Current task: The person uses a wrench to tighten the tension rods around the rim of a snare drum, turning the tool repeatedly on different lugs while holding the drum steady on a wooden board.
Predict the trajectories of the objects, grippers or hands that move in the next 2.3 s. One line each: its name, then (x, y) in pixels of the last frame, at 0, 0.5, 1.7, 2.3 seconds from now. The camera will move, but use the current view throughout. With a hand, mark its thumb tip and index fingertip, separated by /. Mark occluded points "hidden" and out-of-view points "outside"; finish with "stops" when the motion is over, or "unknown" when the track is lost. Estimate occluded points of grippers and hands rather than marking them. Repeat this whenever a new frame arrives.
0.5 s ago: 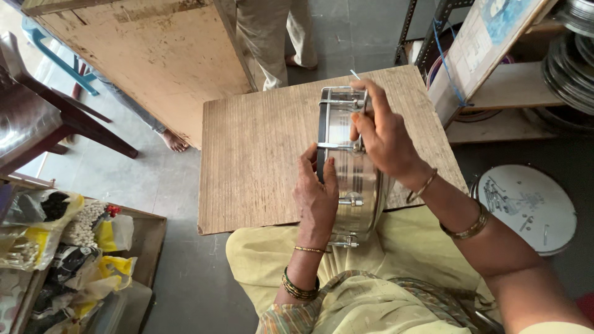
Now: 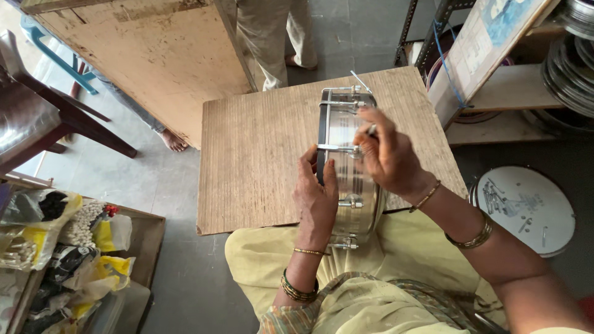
silver metal wrench: (368, 133) (365, 118) (381, 134) (364, 116)
right hand: (362, 132)/(369, 105) (359, 105)/(359, 78) (373, 134)/(381, 112) (358, 99)/(354, 75)

